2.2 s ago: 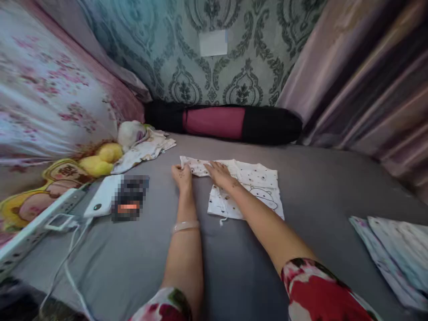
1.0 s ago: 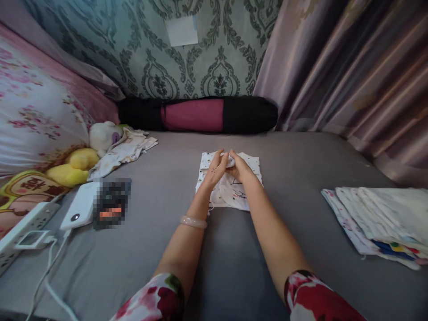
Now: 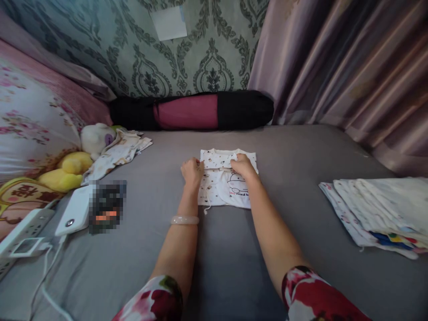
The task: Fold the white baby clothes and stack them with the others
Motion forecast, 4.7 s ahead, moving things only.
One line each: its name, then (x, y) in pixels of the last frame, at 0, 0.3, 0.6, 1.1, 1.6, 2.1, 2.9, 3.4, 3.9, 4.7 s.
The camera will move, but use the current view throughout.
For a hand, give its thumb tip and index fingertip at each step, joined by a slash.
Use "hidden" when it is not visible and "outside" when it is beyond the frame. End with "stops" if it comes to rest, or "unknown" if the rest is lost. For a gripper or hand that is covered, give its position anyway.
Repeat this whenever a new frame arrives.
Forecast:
left hand: (202, 163)/(200, 164) (199, 163)/(200, 165) (193, 158)/(195, 157) (215, 162)/(215, 155) (217, 162)/(213, 154) (217, 161)/(211, 153) (222, 193)/(220, 179) (210, 203)/(206, 185) (193, 208)/(198, 196) (193, 198)/(201, 194)
right hand: (231, 162)/(231, 162) (230, 161)/(230, 161) (236, 160)/(238, 155) (217, 165)/(219, 157) (231, 162)/(234, 154) (232, 161)/(234, 154) (225, 189)/(225, 177) (228, 211)/(228, 193) (258, 223)/(249, 211) (264, 202)/(252, 197)

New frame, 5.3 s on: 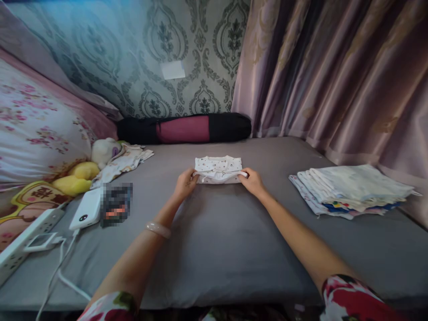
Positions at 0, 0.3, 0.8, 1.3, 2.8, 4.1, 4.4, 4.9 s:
left hand: (197, 175)/(198, 176) (198, 166)/(199, 165) (200, 158)/(201, 157) (197, 160)/(196, 159) (214, 164)/(210, 158) (208, 164)/(201, 160) (209, 159)/(205, 154) (211, 165)/(203, 161)
right hand: (240, 176)/(238, 174) (238, 165)/(238, 163) (237, 157)/(236, 156) (240, 159)/(241, 159) (218, 165)/(221, 158) (229, 163)/(234, 158) (227, 159)/(231, 155) (227, 163)/(233, 158)

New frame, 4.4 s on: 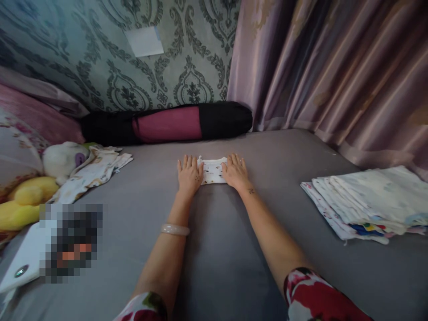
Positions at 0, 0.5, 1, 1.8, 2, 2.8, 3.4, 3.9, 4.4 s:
left hand: (202, 165)/(196, 158) (204, 171)/(194, 165) (206, 167)/(200, 160) (205, 166)/(204, 160) (191, 169)/(192, 163) unknown
right hand: (224, 164)/(228, 157) (224, 168)/(231, 161) (219, 167)/(223, 159) (213, 170)/(214, 163) (202, 171)/(203, 162) (187, 171)/(189, 162) (181, 176)/(183, 164) (208, 171)/(209, 162) (209, 173)/(207, 165)

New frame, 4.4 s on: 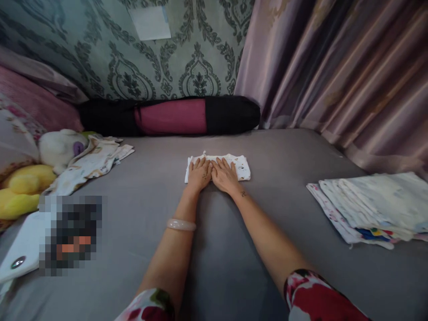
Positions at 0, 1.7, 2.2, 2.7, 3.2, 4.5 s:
white patterned baby shirt: (217, 169) (218, 169) (217, 169) (221, 163) (223, 202) (220, 204)
left hand: (211, 167)/(211, 162) (201, 161)/(201, 163) (194, 162)/(197, 159) (190, 161)/(193, 157) (183, 208)/(193, 203) (215, 195)/(215, 183)
right hand: (214, 170)/(211, 161) (236, 161)/(234, 161) (238, 161)/(237, 156) (252, 158)/(247, 153) (262, 205)/(252, 204) (219, 199)/(216, 184)

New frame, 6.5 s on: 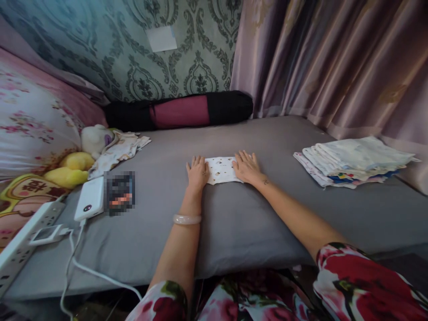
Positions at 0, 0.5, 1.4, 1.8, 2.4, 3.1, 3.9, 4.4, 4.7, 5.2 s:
white patterned baby shirt: (222, 169) (222, 169) (222, 169) (222, 169) (222, 169) (222, 169) (222, 171) (220, 170) (221, 170) (257, 154)
left hand: (206, 164)/(205, 158) (193, 162)/(195, 154) (187, 164)/(188, 156) (187, 160)/(189, 155) (214, 162)/(215, 157) (220, 164)/(217, 158) (205, 163)/(202, 159) unknown
right hand: (233, 162)/(235, 155) (223, 164)/(223, 157) (200, 165)/(202, 158) (195, 168)/(196, 160) (220, 165)/(221, 157) (227, 165)/(228, 156) (241, 158)/(243, 155) (247, 166)/(248, 161) (248, 166)/(250, 165) (293, 144)/(293, 146)

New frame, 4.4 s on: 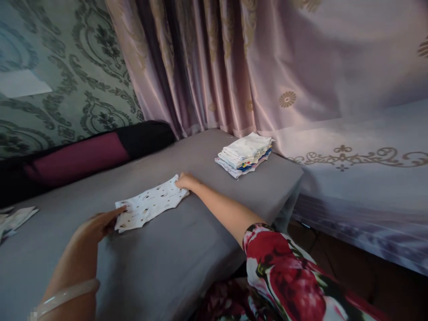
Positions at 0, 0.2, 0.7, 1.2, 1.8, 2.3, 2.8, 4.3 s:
white patterned baby shirt: (151, 202) (151, 202) (178, 173) (234, 141) (249, 141) (246, 147) (241, 149) (241, 149)
right hand: (177, 187)/(179, 181) (177, 187)/(180, 184) (203, 155)/(203, 156) (244, 129)/(247, 127) (264, 126)/(264, 124) (263, 135)/(263, 132) (252, 133)/(251, 136) (190, 172)/(188, 168)

